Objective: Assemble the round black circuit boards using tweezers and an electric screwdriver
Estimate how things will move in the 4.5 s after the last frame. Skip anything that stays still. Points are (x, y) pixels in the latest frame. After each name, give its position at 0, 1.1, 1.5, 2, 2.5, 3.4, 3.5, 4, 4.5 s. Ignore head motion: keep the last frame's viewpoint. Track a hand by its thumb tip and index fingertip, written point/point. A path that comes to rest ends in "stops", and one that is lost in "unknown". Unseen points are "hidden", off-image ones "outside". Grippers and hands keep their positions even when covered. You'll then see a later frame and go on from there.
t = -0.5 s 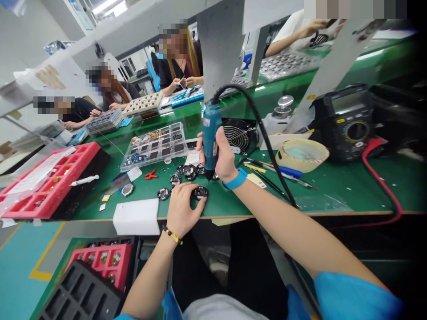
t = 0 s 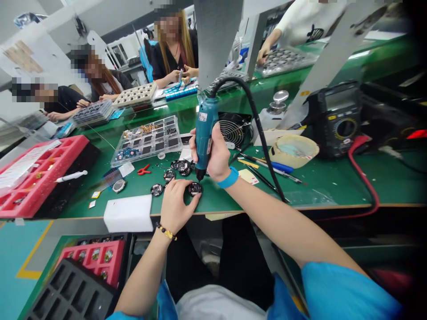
teal electric screwdriver: (205, 133) (213, 130) (209, 132) (200, 137) (199, 137) (199, 141) (202, 138) (209, 136) (208, 136)
round black circuit board: (195, 188) (201, 191) stops
left hand: (198, 193)/(195, 184) (205, 197)/(199, 184) (203, 196)/(204, 190) (204, 196)/(204, 190) (203, 196)/(204, 189) (203, 196)/(204, 189) (203, 196)/(204, 189) (199, 188)/(199, 190) (197, 188)/(196, 191)
right hand: (222, 121)/(192, 129) (232, 113)/(200, 114) (225, 113)/(193, 118) (213, 121)/(184, 126) (212, 123)/(183, 127) (212, 129)/(185, 137) (217, 125)/(188, 135) (232, 111)/(201, 130) (234, 111)/(198, 130)

